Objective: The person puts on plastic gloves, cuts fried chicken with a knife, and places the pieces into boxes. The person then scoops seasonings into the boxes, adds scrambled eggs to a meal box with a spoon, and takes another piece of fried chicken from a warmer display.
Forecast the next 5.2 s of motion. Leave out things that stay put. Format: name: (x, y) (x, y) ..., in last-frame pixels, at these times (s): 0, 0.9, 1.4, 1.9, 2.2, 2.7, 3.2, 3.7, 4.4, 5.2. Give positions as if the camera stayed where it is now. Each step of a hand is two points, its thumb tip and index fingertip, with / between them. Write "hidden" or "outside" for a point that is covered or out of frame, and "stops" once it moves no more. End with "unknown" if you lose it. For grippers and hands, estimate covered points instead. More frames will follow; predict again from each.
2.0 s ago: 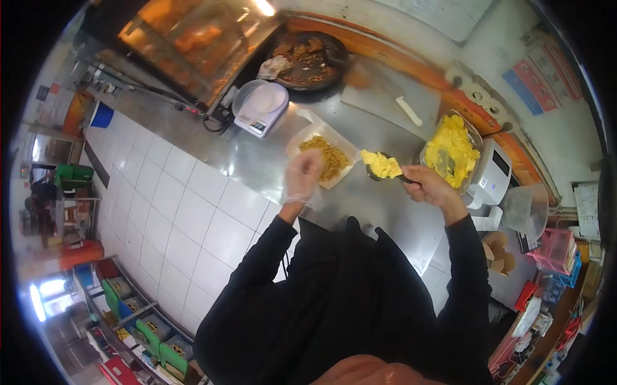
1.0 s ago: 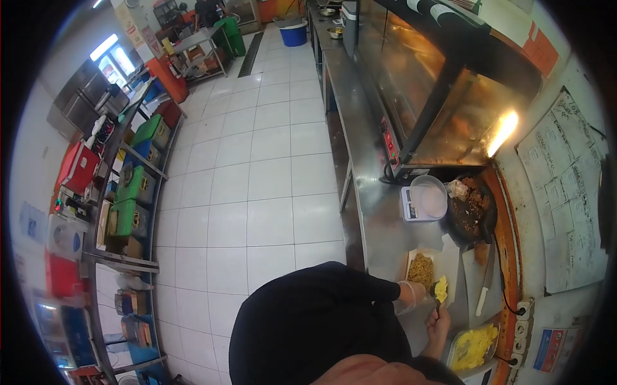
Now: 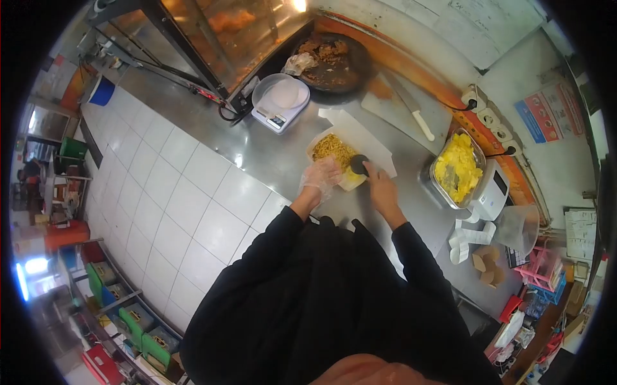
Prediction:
black serving spoon: (362, 166) (456, 180) (456, 162) (449, 158) (451, 169) (450, 171) (452, 181) (467, 182) (387, 179) (350, 178)
scoop of scrambled egg: hidden hidden hidden hidden hidden hidden hidden (459, 172) (373, 172) (354, 172)
left hand: (330, 159)/(333, 158) (438, 196)/(436, 191) (449, 194)/(450, 184) (441, 182)/(442, 176) (443, 174)/(444, 170) (443, 172)/(445, 168) (444, 172)/(446, 169) (444, 175)/(442, 174) (313, 172)/(321, 164) (248, 213)/(257, 204)
right hand: (371, 178)/(370, 161) (460, 190)/(464, 179) (459, 172)/(463, 165) (454, 170)/(461, 156) (458, 186)/(457, 166) (458, 182)/(458, 169) (463, 182)/(456, 178) (475, 184)/(476, 190) (411, 188)/(398, 184) (364, 188)/(355, 175)

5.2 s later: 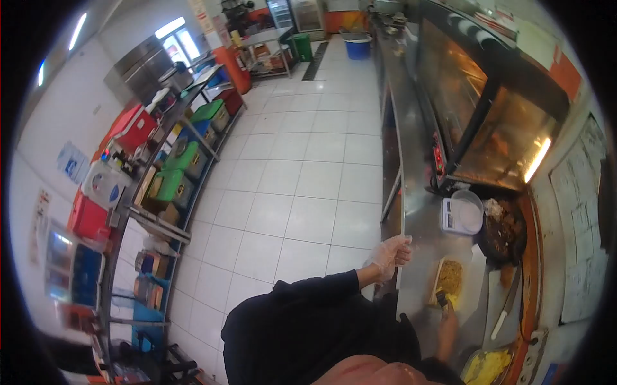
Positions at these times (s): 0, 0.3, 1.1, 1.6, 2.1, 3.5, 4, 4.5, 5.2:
black serving spoon: (443, 300) (486, 306) (476, 379) (480, 374) (480, 374) hidden hidden hidden hidden
paper meal box with noodles: (449, 283) (449, 283) (449, 283) (450, 286) (447, 324) (448, 347) stops
empty paper meal box: hidden hidden hidden hidden hidden (515, 29) (508, 25) (570, 92) (423, 288)
left hand: (403, 238)/(409, 242) (394, 237)/(397, 241) (422, 242)/(424, 246) (445, 217)/(446, 222) (458, 204)/(458, 207) (442, 143)/(446, 151) (435, 133)/(440, 142) (430, 129)/(433, 137) (421, 128)/(422, 135)
right hand: (446, 313)/(452, 300) (482, 330)/(483, 323) outside (451, 309)/(450, 309) (450, 346)/(448, 348) (524, 47)/(523, 47) (522, 44)/(524, 43) (572, 113)/(590, 132) (444, 276)/(443, 297)

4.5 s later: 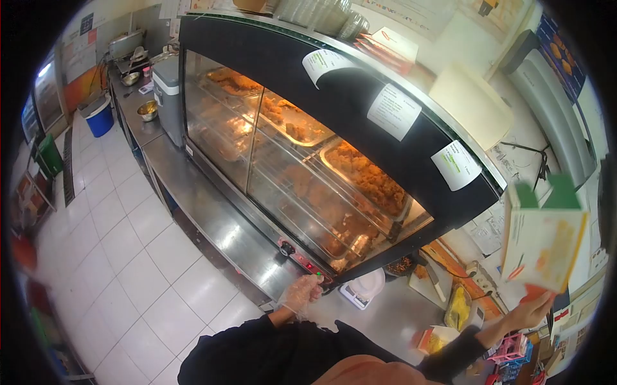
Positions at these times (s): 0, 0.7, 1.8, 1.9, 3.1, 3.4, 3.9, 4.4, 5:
empty paper meal box: (542, 241) (409, 358) (422, 363) stops
sliding glass warmer door: (222, 125) (222, 125) (222, 125) (217, 116) (304, 169) (297, 171) (295, 168) (288, 162) (284, 159)
left hand: (316, 279)/(321, 280) (309, 292)/(313, 294) (168, 168)/(173, 168) (153, 161)/(158, 161) (224, 72)/(221, 73) (220, 71)/(216, 71) (234, 62)/(232, 62) (238, 66)/(239, 65) (236, 72)/(240, 69)
right hand: (547, 294)/(551, 290) (415, 346)/(426, 351) (188, 130)/(181, 118) (186, 112)/(176, 102) (285, 179)/(276, 165) (295, 187)/(288, 173) stops

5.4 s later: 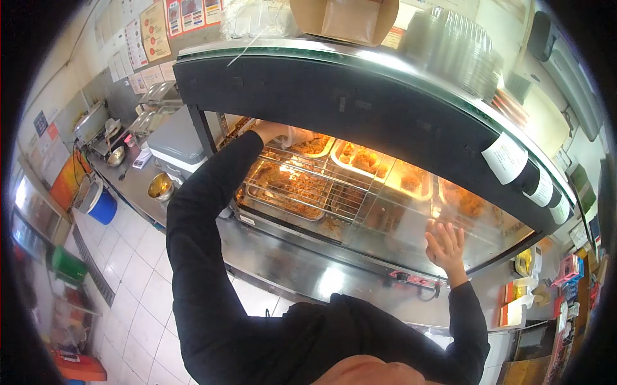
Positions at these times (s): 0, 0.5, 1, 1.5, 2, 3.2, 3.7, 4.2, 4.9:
sliding glass warmer door: (413, 218) (412, 216) (413, 216) (328, 191) (317, 191) stops
large fried chicken piece: hidden (276, 140) (251, 162) (250, 227) (451, 312) (508, 249) (510, 236) (514, 233) (524, 220)
small fried chicken piece: hidden hidden (272, 147) (274, 192) (402, 258) (490, 250) (494, 240) (497, 237) (502, 235)
left hand: (289, 122)/(291, 114) (284, 127)/(285, 114) (237, 158)/(269, 149) (224, 224)/(281, 196) (440, 311)/(474, 287) (511, 247)/(510, 246) (514, 236)/(512, 231) (519, 235)/(514, 225) (525, 226)/(519, 214)
right hand: (434, 242)/(427, 233) (434, 242)/(427, 233) (432, 240)/(425, 232) (345, 218)/(336, 210) (432, 289)/(432, 285) (548, 254)/(546, 253) (542, 258)/(541, 257) (540, 265)/(539, 264) (551, 289)/(549, 288)

